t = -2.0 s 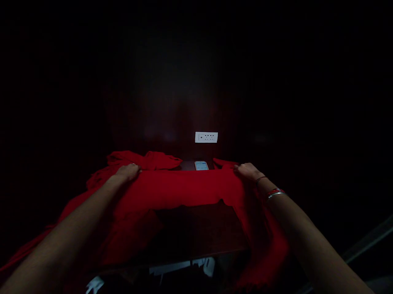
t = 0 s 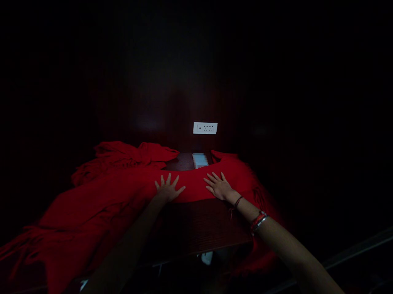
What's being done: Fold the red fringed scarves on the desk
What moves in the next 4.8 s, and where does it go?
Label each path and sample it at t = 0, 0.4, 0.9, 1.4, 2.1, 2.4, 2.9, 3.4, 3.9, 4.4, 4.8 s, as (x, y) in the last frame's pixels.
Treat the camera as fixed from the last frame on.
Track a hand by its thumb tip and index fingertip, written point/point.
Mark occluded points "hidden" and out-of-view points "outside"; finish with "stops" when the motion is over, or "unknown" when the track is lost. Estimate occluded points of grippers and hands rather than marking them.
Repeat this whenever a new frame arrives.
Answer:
red fringed scarf: (187, 185) (189, 183) (189, 185) (189, 185) (184, 184) (178, 183) (187, 184) (187, 182) (184, 185) (186, 187) (183, 180)
right hand: (206, 187)/(204, 179) (233, 174)/(234, 163) (235, 162)/(230, 158) (240, 160)/(238, 160) (208, 183)/(206, 185) (196, 197)/(194, 200) unknown

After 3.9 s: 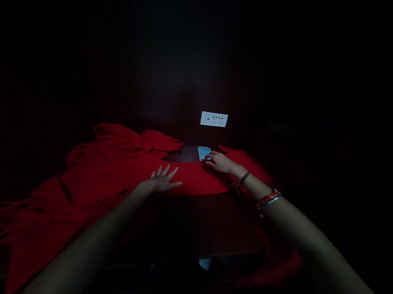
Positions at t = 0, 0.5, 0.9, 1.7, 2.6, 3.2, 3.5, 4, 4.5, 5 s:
red fringed scarf: (186, 177) (188, 180) (186, 172) (192, 170) (198, 169) (193, 170) (182, 172) (198, 174) (193, 177) (193, 178)
left hand: (183, 182)/(177, 167) (175, 193)/(171, 172) (204, 197)/(210, 180) (185, 169)/(194, 166) (195, 176)/(200, 176) (183, 170)/(186, 164) (209, 194)/(212, 176) (197, 169)/(201, 168) (188, 169)/(189, 164) (192, 170)/(193, 170)
right hand: (206, 163)/(205, 160) (235, 153)/(235, 149) (237, 152)/(235, 148) (228, 173)/(227, 171) (230, 172)/(228, 171) (237, 167)/(231, 162) (233, 169)/(229, 167) (233, 169)/(227, 164) (225, 172)/(219, 170) (229, 169)/(226, 169)

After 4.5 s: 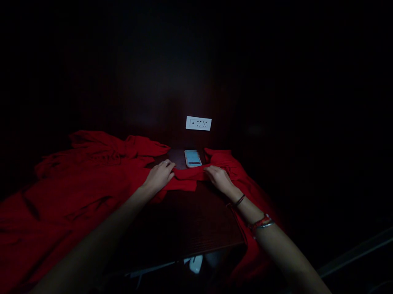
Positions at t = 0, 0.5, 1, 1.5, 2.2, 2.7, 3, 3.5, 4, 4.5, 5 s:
red fringed scarf: (178, 180) (179, 181) (178, 181) (165, 177) (165, 178) (165, 179) (163, 178) (162, 178) (161, 178) (159, 179) (158, 179)
left hand: (173, 172)/(175, 168) (177, 173)/(178, 173) (177, 173)/(178, 173) (192, 182)/(192, 180) (195, 183)/(193, 184) (195, 184)/(194, 185) (191, 181)/(190, 181) (189, 181)/(189, 181) (186, 180)/(187, 179) (185, 180)/(186, 177) (182, 178)/(184, 175)
right hand: (209, 173)/(203, 171) (213, 170)/(210, 170) (212, 170)/(211, 169) (209, 173)/(208, 171) (209, 175)/(207, 175) (204, 183)/(201, 181) (210, 175)/(208, 175) (206, 180)/(203, 179) (206, 184)/(202, 177) (211, 177)/(205, 170) (212, 175)/(206, 168)

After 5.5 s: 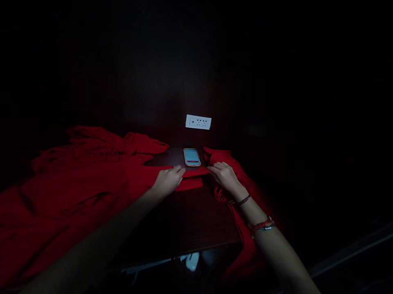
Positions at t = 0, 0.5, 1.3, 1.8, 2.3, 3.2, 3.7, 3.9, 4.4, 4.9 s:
red fringed scarf: (155, 176) (158, 176) (159, 176) (160, 176) (159, 177) (167, 189) (175, 192) (175, 194) (180, 195) (165, 175)
left hand: (181, 177)/(183, 172) (190, 180)/(189, 175) (188, 180)/(189, 180) (190, 181)/(189, 178) (190, 179)/(190, 178) (196, 166)/(198, 172) (202, 171)/(204, 162) (201, 170)/(202, 152) (207, 181)/(209, 178) (202, 136)/(207, 129)
right hand: (209, 173)/(206, 169) (210, 172)/(206, 170) (204, 182)/(201, 175) (199, 182)/(197, 179) (204, 179)/(200, 171) (222, 173)/(217, 169) (235, 192)/(235, 185) (240, 190)/(238, 181) (245, 198)/(247, 188) (247, 166)/(248, 157)

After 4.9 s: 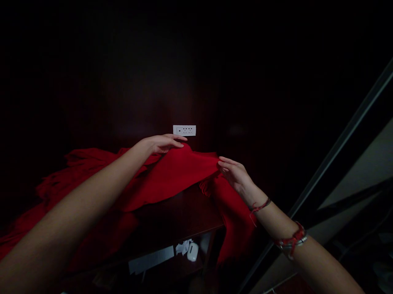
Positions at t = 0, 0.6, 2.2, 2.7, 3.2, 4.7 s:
red fringed scarf: (157, 181) (133, 170) (164, 187) (164, 192) (151, 195) (149, 184)
left hand: (183, 146)/(188, 140) (142, 105)/(146, 94) (215, 154)/(223, 148) unknown
right hand: (219, 165)/(220, 158) (188, 128)/(186, 121) (240, 172)/(238, 168) (230, 176)/(231, 171) (178, 206)/(178, 194) (180, 187)/(180, 184)

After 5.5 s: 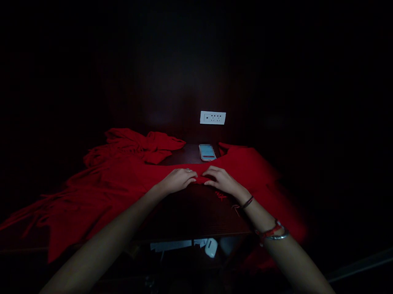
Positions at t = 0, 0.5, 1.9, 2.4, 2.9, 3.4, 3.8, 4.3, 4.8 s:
red fringed scarf: (166, 172) (165, 173) (171, 175) (170, 175) (166, 173) (164, 170) (162, 170) (178, 172) (184, 171)
left hand: (195, 179)/(196, 180) (199, 182)/(197, 179) (205, 181)/(204, 179) (203, 181)/(202, 181) (194, 180)/(194, 181) (187, 180)/(188, 176) (188, 179)/(187, 177) (172, 170)/(175, 171) (180, 178)/(181, 177)
right hand: (205, 182)/(203, 177) (206, 177)/(205, 179) (221, 179)/(220, 180) (214, 184)/(212, 179) unknown

